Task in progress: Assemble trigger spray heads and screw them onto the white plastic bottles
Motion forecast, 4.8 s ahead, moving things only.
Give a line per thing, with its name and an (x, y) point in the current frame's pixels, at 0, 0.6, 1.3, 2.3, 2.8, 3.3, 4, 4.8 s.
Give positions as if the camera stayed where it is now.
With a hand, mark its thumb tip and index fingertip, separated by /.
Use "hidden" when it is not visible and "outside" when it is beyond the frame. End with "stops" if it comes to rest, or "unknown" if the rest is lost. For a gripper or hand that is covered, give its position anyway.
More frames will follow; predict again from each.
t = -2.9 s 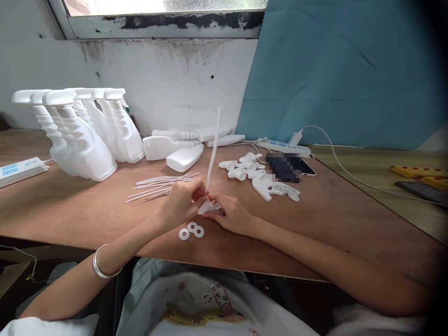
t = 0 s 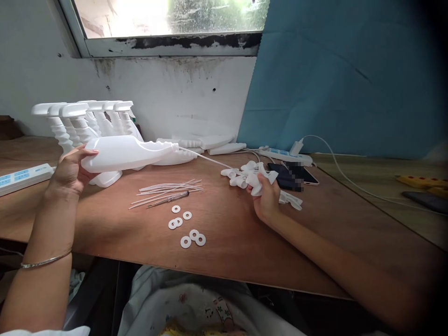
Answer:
white trigger spray head: (258, 183) (257, 182) (256, 183) (243, 193) (245, 195) (244, 193) (243, 193) (243, 201)
white plastic bottle: (126, 153) (124, 153) (126, 156) (180, 181) (184, 182) (186, 168) (185, 175) (179, 180)
left hand: (99, 155)/(94, 146) (96, 155)/(94, 147) (101, 157)/(100, 147) (155, 174)/(156, 163) (163, 178)/(160, 168) (166, 173)/(154, 166) (160, 177)/(156, 151) (155, 169)/(150, 157)
right hand: (258, 173)/(261, 175) (258, 173)/(261, 176) (257, 175)/(260, 177) (225, 202)/(231, 189) (229, 197)/(235, 189) (234, 189)/(235, 186) (231, 192)/(230, 188) (225, 206)/(230, 197)

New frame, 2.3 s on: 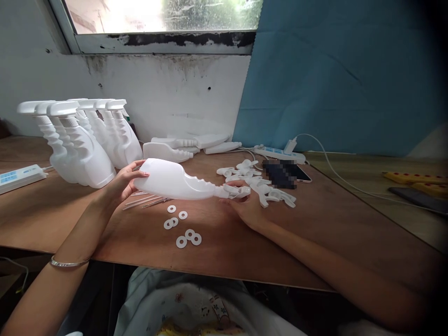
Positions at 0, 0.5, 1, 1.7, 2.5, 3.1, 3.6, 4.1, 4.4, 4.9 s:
white trigger spray head: (237, 191) (240, 193) (239, 192) (238, 192) (239, 200) (235, 195) (229, 200) (222, 204) (218, 204) (42, 114)
white plastic bottle: (175, 181) (179, 181) (181, 168) (180, 174) (174, 180) (178, 183) (169, 180) (162, 177) (148, 189) (98, 188)
left hand: (150, 174)/(150, 162) (157, 178)/(154, 168) (160, 173)/(147, 165) (154, 177)/(149, 150) (149, 169)/(143, 157) (150, 177)/(150, 167) (135, 172)/(129, 176) (176, 192)/(189, 176) (187, 195)/(210, 186) (110, 155)/(99, 138)
right hand: (220, 201)/(226, 187) (224, 196)/(230, 187) (229, 188)/(230, 185) (226, 191)/(226, 187) (220, 205)/(225, 196) (220, 199)/(219, 192) (222, 196)/(215, 195) (220, 201)/(209, 201) (226, 212)/(202, 206) (221, 205)/(202, 212)

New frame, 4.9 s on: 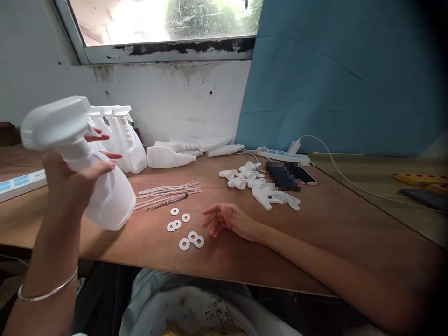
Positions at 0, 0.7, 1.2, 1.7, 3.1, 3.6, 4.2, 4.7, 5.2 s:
white trigger spray head: (57, 123) (66, 129) (55, 129) (86, 118) (91, 117) stops
white plastic bottle: (105, 190) (98, 189) (93, 189) (107, 166) (111, 165) stops
white trigger spray head: (237, 183) (237, 183) (237, 183) (237, 183) (235, 182) (212, 203) (208, 218) (204, 220) (202, 229)
white ring gasket: (184, 245) (184, 245) (184, 245) (184, 245) (184, 245) (184, 245) (182, 240) (181, 232) (196, 230)
left hand: (117, 159)/(107, 143) (105, 161)/(97, 152) (109, 188)/(92, 187) (125, 165)/(95, 168) (191, 240)/(187, 235) (185, 244)/(178, 243) (184, 241)/(181, 239) (179, 228)/(176, 235) (191, 230)/(192, 226)
right hand: (223, 207)/(205, 214) (218, 210)/(206, 217) (214, 219)/(206, 219) (213, 222)/(206, 221) (234, 195)/(235, 187) (221, 209)/(222, 209) (212, 227)/(205, 209) (213, 221)/(209, 214) (206, 229)/(208, 224)

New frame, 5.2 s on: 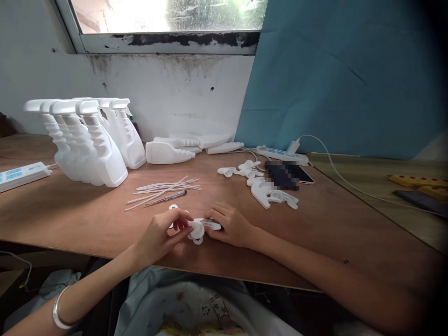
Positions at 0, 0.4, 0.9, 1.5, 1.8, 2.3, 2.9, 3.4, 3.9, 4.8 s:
left hand: (190, 227)/(191, 223) (191, 227)/(191, 227) (194, 233)/(200, 225) (196, 235)/(196, 232) (197, 236)/(196, 233) (199, 233)/(197, 230) (199, 231)/(200, 230) (201, 231)/(199, 231) (199, 231)/(196, 229) (197, 233)/(199, 225)
right hand: (205, 226)/(207, 222) (205, 226)/(206, 222) (206, 227)/(204, 219) (206, 236)/(201, 230) (202, 243)/(197, 231) (203, 237)/(197, 227) (204, 235)/(199, 231) (204, 234)/(202, 232) (205, 233)/(200, 232) (203, 237)/(200, 216)

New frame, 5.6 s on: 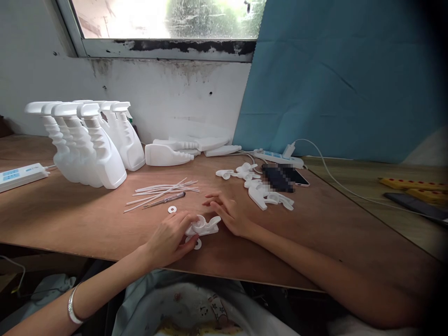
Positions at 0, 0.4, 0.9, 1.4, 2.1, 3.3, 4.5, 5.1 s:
thin white dip tube: hidden hidden (184, 188) (232, 153) (233, 176) (239, 175) (213, 166) (211, 168)
white plastic bottle: (165, 155) (165, 155) (165, 155) (165, 155) (165, 155) (165, 155) (164, 156) (172, 122)
right hand: (212, 205)/(206, 200) (200, 191)/(193, 188) (209, 193)/(207, 196) (217, 199)/(219, 200) (206, 208)/(204, 214) (200, 217)/(201, 224) (185, 163)/(184, 152) (183, 142)/(193, 151)

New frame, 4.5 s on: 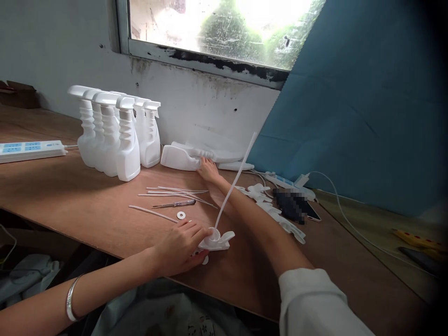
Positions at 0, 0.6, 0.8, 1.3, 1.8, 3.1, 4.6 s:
white trigger spray head: (216, 241) (217, 241) (216, 241) (216, 242) (188, 216) (182, 173) (178, 179)
thin white dip tube: (234, 181) (233, 183) (230, 183) (227, 191) hidden hidden hidden
white plastic bottle: (180, 159) (199, 129) (304, 31) (322, 14) (275, 201) (237, 187) (229, 204)
left hand: (205, 250)/(211, 237) (205, 249)/(211, 238) (205, 249)/(210, 238) (203, 248)/(211, 238) (192, 206)/(187, 199) (196, 169)/(191, 168) (191, 172)/(188, 176)
right hand: (198, 170)/(200, 158) (206, 150)/(212, 160) (265, 93)/(252, 123) (264, 90)/(263, 128) (225, 218)/(222, 204) (262, 208)/(267, 199) (247, 228)/(260, 224)

